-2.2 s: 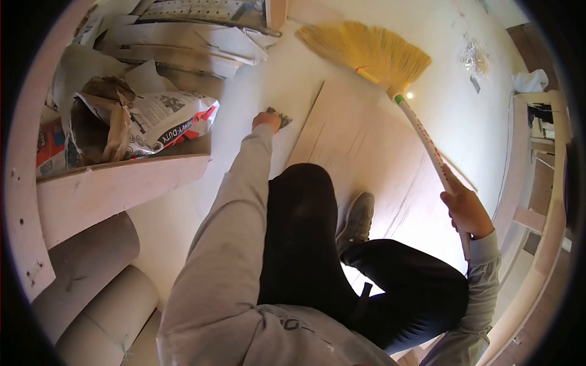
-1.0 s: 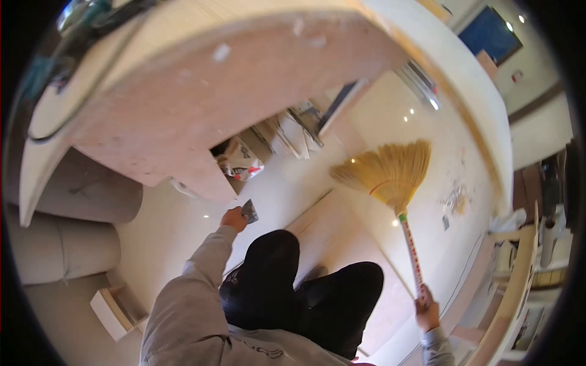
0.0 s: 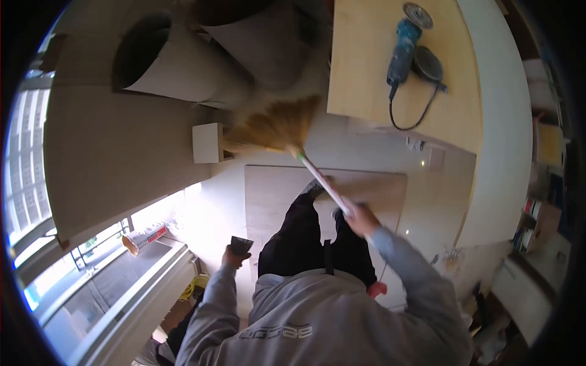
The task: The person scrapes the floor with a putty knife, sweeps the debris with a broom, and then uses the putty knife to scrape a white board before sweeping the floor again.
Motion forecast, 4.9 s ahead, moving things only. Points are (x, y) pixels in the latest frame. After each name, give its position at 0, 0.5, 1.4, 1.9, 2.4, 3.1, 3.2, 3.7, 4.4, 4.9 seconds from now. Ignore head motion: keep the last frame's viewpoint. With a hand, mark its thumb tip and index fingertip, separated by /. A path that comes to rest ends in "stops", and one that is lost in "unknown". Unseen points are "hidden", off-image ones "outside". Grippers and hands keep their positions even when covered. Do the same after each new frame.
yellow straw broom: (295, 150) (356, 167) (432, 213) (410, 199) (436, 230) (391, 202) (403, 215) (451, 250) (457, 233) (470, 230)
metal putty knife: (240, 246) (229, 273) (315, 242) (294, 253) (299, 235) (271, 239) (275, 250) (369, 258) (406, 204) (414, 233)
left hand: (251, 256)/(236, 249) (240, 280)/(226, 271) (322, 256)/(308, 244) (303, 267)/(287, 252) (306, 251)/(292, 237) (278, 254)/(265, 241) (282, 263)/(269, 250) (368, 271)/(362, 261) (402, 221)/(398, 208) (414, 242)/(409, 230)
right hand: (346, 214)/(345, 195) (385, 205)/(384, 198) (422, 273)/(422, 269) (410, 236)/(407, 232) (425, 275)/(430, 265) (398, 232)/(396, 232) (407, 241)/(404, 243) (445, 267)/(443, 270) (451, 255)/(450, 251) (465, 252)/(463, 251)

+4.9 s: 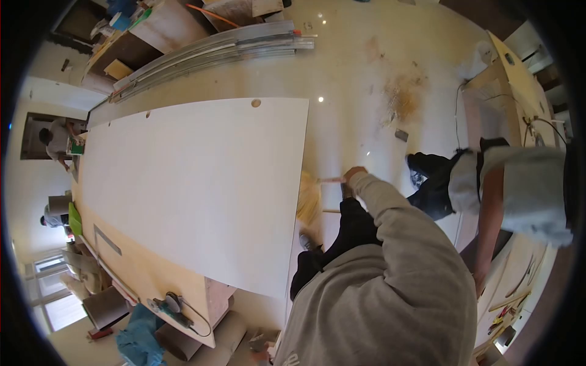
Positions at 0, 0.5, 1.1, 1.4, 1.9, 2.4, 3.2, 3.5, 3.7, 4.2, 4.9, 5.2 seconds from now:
yellow straw broom: (316, 183) (372, 102) (330, 127) (322, 118) (355, 96) (362, 152) (362, 146) (361, 144) (353, 143) (385, 115) (347, 147) (354, 158)
metal putty knife: (259, 344) (230, 332) (226, 268) (298, 269) (431, 268) (380, 288) (453, 245) (426, 287) (418, 298) (393, 321) (344, 316) (322, 328)
left hand: (267, 343)/(259, 344) (243, 329)/(231, 331) (241, 263)/(222, 275) (312, 260)/(296, 281) (432, 256)/(427, 273) (393, 279)/(377, 296) (454, 238)/(451, 247) (430, 277)/(430, 287) (423, 287)/(422, 299) (402, 309)/(398, 323) (351, 309)/(347, 319) (326, 322)/(332, 326)
right hand: (350, 183)/(351, 180) (397, 123)/(399, 124) (363, 127)/(359, 124) (345, 108)/(344, 107) (368, 87)/(363, 85) (367, 136)/(363, 133) (353, 119)/(354, 113) (366, 97)/(368, 94) (382, 105)/(378, 105) (401, 93)/(401, 91) (392, 118)/(389, 117) (391, 147)/(392, 143)

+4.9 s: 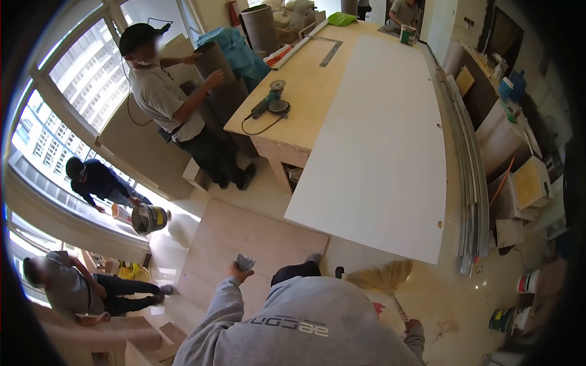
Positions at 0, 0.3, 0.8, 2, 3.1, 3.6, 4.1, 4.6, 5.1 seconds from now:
yellow straw broom: (390, 289) (378, 294) (380, 298) (407, 283) (439, 269) (438, 272) (436, 276) (444, 240) (433, 219)
metal putty knife: (244, 264) (235, 241) (286, 178) (310, 223) (329, 217) (337, 215) (344, 212) (378, 222) (393, 230)
left hand: (253, 272)/(238, 265) (243, 246)/(233, 250) (290, 181)/(284, 181) (309, 228)/(301, 220) (326, 223)/(320, 214) unknown
right hand: (406, 326)/(407, 325) (382, 325)/(384, 326) (375, 337)/(376, 337) (409, 300)/(408, 291) (432, 294)/(434, 291) unknown

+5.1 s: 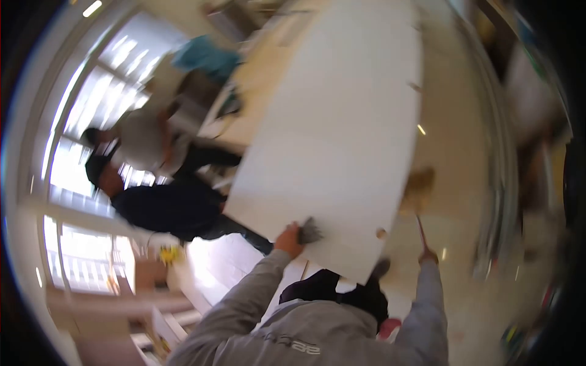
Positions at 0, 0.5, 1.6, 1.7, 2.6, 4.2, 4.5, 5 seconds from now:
yellow straw broom: (418, 210) (424, 300) (505, 157) (499, 157) (496, 67) (426, 29) (431, 31) (433, 9)
metal putty knife: (309, 232) (314, 224) (334, 212) (350, 197) (451, 55) (500, 37) (490, 39) (498, 49)
left hand: (303, 242)/(295, 223) (310, 234)/(305, 224) (343, 219)/(329, 220) (357, 209)/(344, 210) (450, 58)/(444, 52) (499, 34)/(503, 38) (489, 36)/(493, 39) (496, 45)/(501, 49)
right hand: (424, 254)/(425, 247) (414, 337)/(419, 330) (519, 239)/(515, 240) (510, 222)/(509, 224) (517, 93)/(517, 95) (446, 43)/(442, 41) (455, 34)/(448, 34) outside/(446, 1)

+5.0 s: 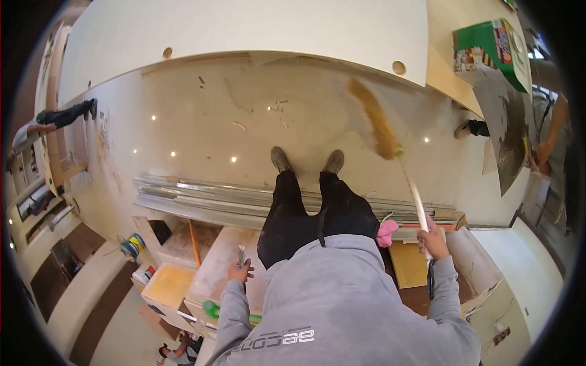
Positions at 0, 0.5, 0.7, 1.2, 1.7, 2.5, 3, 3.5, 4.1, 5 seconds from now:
yellow straw broom: (396, 151) (337, 108) (262, 112) (228, 126) (409, 178) (210, 146) (177, 145) (175, 137) (123, 141) (141, 146)
metal putty knife: (241, 256) (233, 269) (231, 278) (248, 281) (266, 272) (229, 287) (206, 274) (216, 278) (215, 275) (255, 276)
left hand: (250, 260)/(245, 264) (241, 270)/(239, 274) (238, 278)/(238, 282) (254, 279)/(256, 283) (274, 274)/(272, 276) (234, 290)/(235, 292) (208, 276)/(213, 278) (216, 274)/(224, 279) (213, 271)/(223, 275) (252, 271)/(261, 276)
right hand: (419, 234)/(419, 211) (323, 136)/(325, 131) (257, 142)/(259, 141) (299, 166)/(293, 146) (419, 202)/(420, 199) (211, 153)/(211, 154) (212, 144)/(214, 141) (176, 146)/(174, 146) (138, 125)/(138, 124) (140, 136)/(139, 136)

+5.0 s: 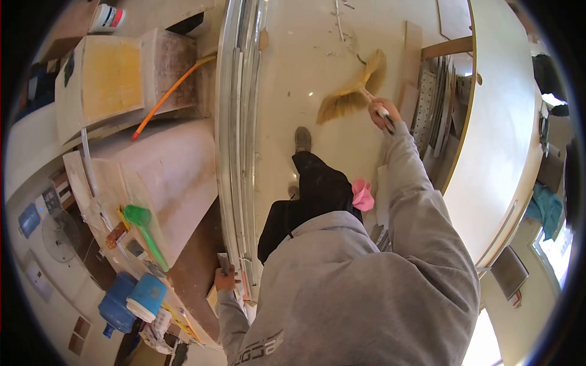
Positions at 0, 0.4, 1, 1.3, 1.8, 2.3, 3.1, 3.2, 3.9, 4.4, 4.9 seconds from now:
yellow straw broom: (361, 90) (374, 150) (302, 224) (279, 284) (282, 328) (282, 301) (276, 282) (274, 299) (268, 329) (263, 307) (268, 278)
metal putty knife: (224, 264) (252, 272) (322, 314) (325, 307) (319, 312) (331, 318) (308, 324) (307, 321) (308, 324) (305, 325) (302, 329)
left hand: (232, 265)/(228, 268) (260, 275)/(258, 276) (325, 312)/(328, 313) (328, 307)/(330, 308) (318, 312)/(324, 310) (329, 317)/(333, 316) (307, 324)/(312, 322) (306, 322)/(311, 319) (304, 324)/(310, 323) (304, 325)/(307, 325) (304, 328)/(306, 328)
right hand: (376, 99)/(377, 102) (361, 185)/(360, 187) (348, 235)/(349, 238) (316, 282)/(316, 281) (290, 323)/(290, 323) (284, 296)/(285, 294) (293, 285)/(291, 279) (288, 305)/(285, 297) (268, 322)/(269, 322) (267, 301)/(266, 300) (275, 266)/(277, 265)

